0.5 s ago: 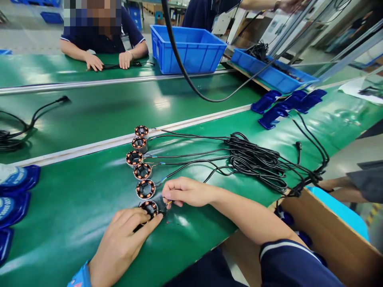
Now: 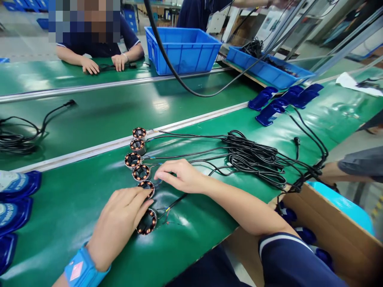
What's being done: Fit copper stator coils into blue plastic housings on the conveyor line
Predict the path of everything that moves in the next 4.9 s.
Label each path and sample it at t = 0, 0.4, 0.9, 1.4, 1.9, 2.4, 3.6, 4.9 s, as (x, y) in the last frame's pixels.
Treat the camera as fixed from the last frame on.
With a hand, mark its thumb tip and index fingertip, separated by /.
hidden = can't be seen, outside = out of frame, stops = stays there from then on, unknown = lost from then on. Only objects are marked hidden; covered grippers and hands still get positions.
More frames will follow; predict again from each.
left hand: (150, 203)/(152, 192) (140, 202)/(159, 197) (147, 183)/(147, 173) (132, 188)/(153, 185) (140, 170)/(141, 162) (131, 173)/(146, 172) (132, 156)/(147, 159) (141, 142)/(152, 146)
right hand: (158, 175)/(156, 182) (156, 180)/(161, 186) (158, 157)/(154, 164) (157, 166)/(159, 168) (151, 151)/(152, 156) (149, 154)/(150, 159) (151, 144)/(153, 146) (155, 131)/(155, 134)

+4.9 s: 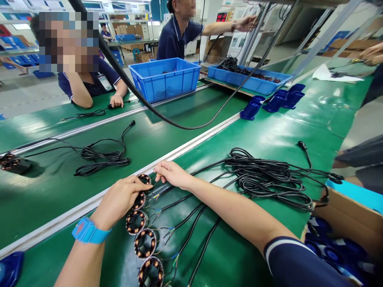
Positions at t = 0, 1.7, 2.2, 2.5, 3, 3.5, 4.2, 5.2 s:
row of six copper stator coils: (137, 222) (137, 222) (146, 230) (144, 231) (146, 232) (160, 213) (232, 143) (250, 139)
large bundle of black power cords: (266, 175) (248, 169) (260, 168) (254, 175) (292, 171) (310, 170) (367, 124) (296, 128)
pair of coiled black power cords: (102, 159) (102, 159) (102, 159) (102, 159) (102, 159) (102, 159) (102, 159) (172, 123)
left hand: (140, 188)/(153, 187) (104, 234)/(94, 209) outside/(144, 264) outside/(153, 252) outside/(150, 247) outside/(170, 223) (263, 179)/(242, 139) (191, 187)/(190, 171)
right hand: (154, 169)/(155, 173) (262, 184)/(251, 158) (272, 186)/(260, 158) (267, 191)/(253, 164) (304, 190)/(300, 156) (320, 190)/(324, 155) (370, 134)/outside (176, 132)/(178, 129)

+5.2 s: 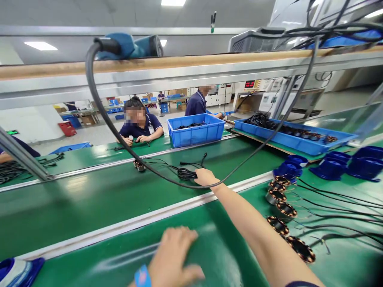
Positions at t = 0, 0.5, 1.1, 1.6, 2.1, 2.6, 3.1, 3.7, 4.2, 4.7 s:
pair of copper stator coils: (139, 165) (146, 163) (113, 197) (104, 242) outside outside outside outside outside outside
pair of coiled black power cords: (187, 173) (193, 178) (190, 178) (233, 247) outside outside stops
left hand: (197, 255)/(197, 232) (151, 168)/(147, 164) (119, 207)/(112, 212) unknown
right hand: (193, 179)/(197, 176) (199, 183)/(199, 178) (200, 182)/(200, 180) (253, 251)/(244, 242) outside/(349, 268) outside/(238, 271) outside (134, 283)/outside (135, 283)/(138, 286) outside

